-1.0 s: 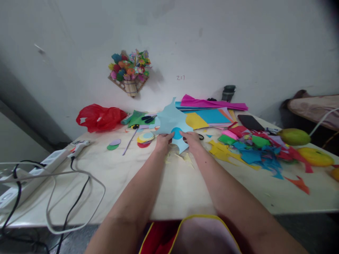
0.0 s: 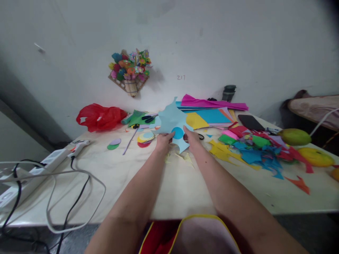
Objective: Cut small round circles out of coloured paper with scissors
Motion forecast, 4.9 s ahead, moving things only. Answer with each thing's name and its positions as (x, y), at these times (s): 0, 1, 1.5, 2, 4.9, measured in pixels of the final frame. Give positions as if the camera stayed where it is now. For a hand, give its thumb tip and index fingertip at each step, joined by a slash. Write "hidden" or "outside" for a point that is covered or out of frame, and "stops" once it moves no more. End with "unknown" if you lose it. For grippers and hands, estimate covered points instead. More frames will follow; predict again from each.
black-handled scissors: (201, 137) (201, 137) (201, 137) (201, 137) (188, 133)

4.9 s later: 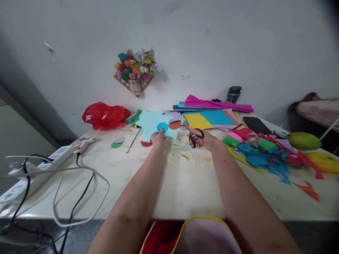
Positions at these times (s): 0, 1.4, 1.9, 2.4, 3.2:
light blue paper sheet: hidden (153, 130) (152, 130) (155, 127) (161, 122)
bright blue paper circle: hidden (163, 130) (163, 131) (165, 130) (170, 130)
black-handled scissors: (192, 133) (172, 143) (172, 144) (184, 137) (184, 138)
right hand: (186, 128)/(189, 136) (162, 137)/(169, 145) (162, 140)/(168, 145) (178, 131)/(181, 139) (176, 137)/(183, 141)

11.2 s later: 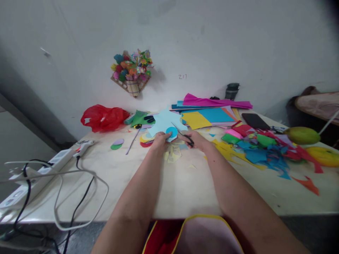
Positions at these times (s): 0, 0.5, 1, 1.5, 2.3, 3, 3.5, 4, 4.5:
light blue paper sheet: (165, 122) (165, 121) (166, 122) (166, 121) (167, 121) (170, 120) stops

